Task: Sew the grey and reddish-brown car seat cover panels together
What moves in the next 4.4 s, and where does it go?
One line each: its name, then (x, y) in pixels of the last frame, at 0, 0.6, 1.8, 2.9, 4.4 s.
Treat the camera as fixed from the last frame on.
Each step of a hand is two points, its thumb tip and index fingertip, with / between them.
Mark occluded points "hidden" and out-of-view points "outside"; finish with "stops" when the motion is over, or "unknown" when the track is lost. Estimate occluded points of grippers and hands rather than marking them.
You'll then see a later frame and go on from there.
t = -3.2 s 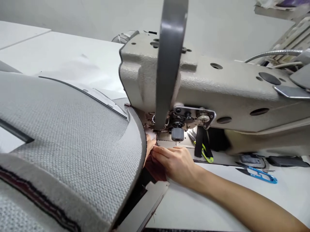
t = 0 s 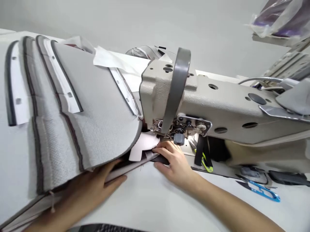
grey and reddish-brown car seat cover: (73, 116) (66, 104) (78, 98) (77, 99) (73, 94)
right hand: (155, 161)/(152, 150) (154, 166)/(149, 161) (162, 158)/(154, 153) (160, 163)/(151, 152) (165, 146)/(160, 142)

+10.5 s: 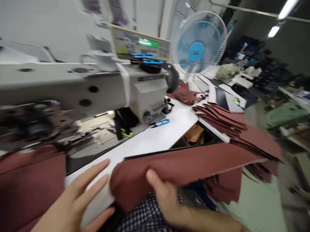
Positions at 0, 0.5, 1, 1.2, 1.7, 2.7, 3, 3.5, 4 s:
long reddish-brown panel with grey backing: (184, 166) (88, 221) outside outside outside outside outside outside outside
right hand: (149, 169)/(150, 160) (117, 217)/(116, 203) outside (37, 213)/(38, 185) (60, 202)/(46, 206) (60, 184)/(58, 192) (65, 179)/(64, 188) (60, 189)/(65, 191) outside

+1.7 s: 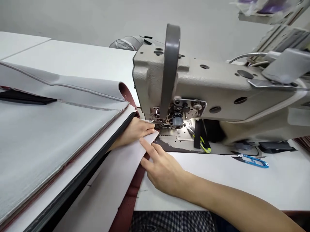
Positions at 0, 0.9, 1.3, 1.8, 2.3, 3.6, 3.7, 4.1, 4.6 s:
grey and reddish-brown car seat cover: (53, 132) (58, 137) (52, 141) (49, 145) (50, 154) (55, 145) stops
long reddish-brown panel with grey backing: (109, 187) (120, 189) (123, 191) (126, 192) (108, 213) (123, 209) (121, 214) (123, 228) (123, 228)
black elastic strap: (197, 135) (197, 135) (197, 135) (197, 135) (197, 135) (203, 135) (204, 133) (202, 149) (165, 177)
left hand: (155, 130)/(149, 134) (152, 124)/(152, 126) (152, 123)/(153, 126) (153, 124)/(155, 123) (143, 154)/(149, 153) (167, 156)/(170, 149) (170, 160)/(173, 157) (175, 159)/(182, 158) (169, 164)/(167, 163)
right hand: (150, 166)/(144, 161) (153, 152)/(149, 155) (157, 150)/(152, 155) (153, 156)/(153, 159) (142, 202)/(138, 194) (206, 139)/(200, 138) (204, 140)/(201, 142) (210, 167)/(202, 165) (175, 171)/(177, 173)

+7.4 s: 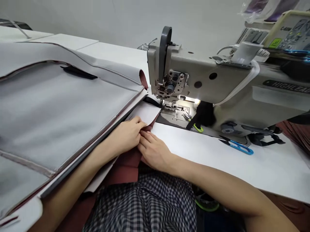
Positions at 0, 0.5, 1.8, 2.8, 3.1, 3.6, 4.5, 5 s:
grey and reddish-brown car seat cover: (61, 113) (84, 107) (97, 94) (98, 91) (100, 91) (102, 86) (111, 75) (122, 71)
long reddish-brown panel with grey backing: (124, 142) (130, 132) (142, 117) (144, 103) (147, 104) (146, 98) (149, 99) (151, 97)
left hand: (136, 132)/(146, 127) (137, 133)/(149, 126) (147, 123)/(148, 129) (147, 114)/(156, 114) (146, 117)/(153, 118) (151, 112)/(154, 114) (150, 115)/(155, 117) (154, 116)/(157, 115)
right hand: (137, 154)/(135, 148) (134, 156)/(133, 151) (145, 137)/(144, 139) (150, 126)/(148, 123) (138, 153)/(133, 145) (142, 145)/(138, 139) (147, 130)/(144, 127) (179, 125)/(172, 124)

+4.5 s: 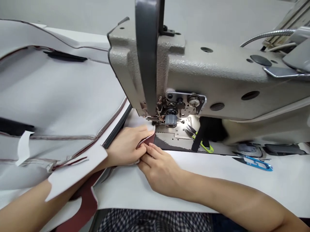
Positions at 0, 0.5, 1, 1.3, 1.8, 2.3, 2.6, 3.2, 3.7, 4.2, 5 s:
grey and reddish-brown car seat cover: (56, 100) (76, 89) (22, 102) (22, 102) (22, 102) (22, 102) (19, 96) (41, 92) (41, 92) (41, 78) (51, 86)
long reddish-brown panel with grey backing: (138, 122) (140, 122) (140, 138) (140, 138) (140, 138) (140, 138) (142, 126) (140, 143) (137, 146) (138, 133) (146, 132)
black elastic strap: (198, 140) (200, 133) (181, 163) (163, 193) (166, 203) (151, 178) (141, 135) (146, 135) (147, 133) (146, 121) (143, 119)
left hand: (143, 145)/(150, 142) (149, 145)/(152, 139) (175, 164)/(183, 159) (162, 166)/(162, 163) (165, 194)/(160, 181) (148, 180)/(155, 174) (138, 138)/(140, 137) (144, 134)/(145, 138) (147, 132)/(146, 131) (148, 118)/(150, 117) (138, 137)/(150, 136)
right hand: (143, 168)/(137, 161) (186, 153)/(176, 151) (196, 196)/(186, 196) (167, 217)/(164, 223) (175, 192)/(174, 190) (165, 166)/(161, 159) (152, 141)/(149, 140) (154, 157)/(150, 151) (153, 156)/(149, 152) (155, 147)/(149, 140) (148, 150)/(147, 139)

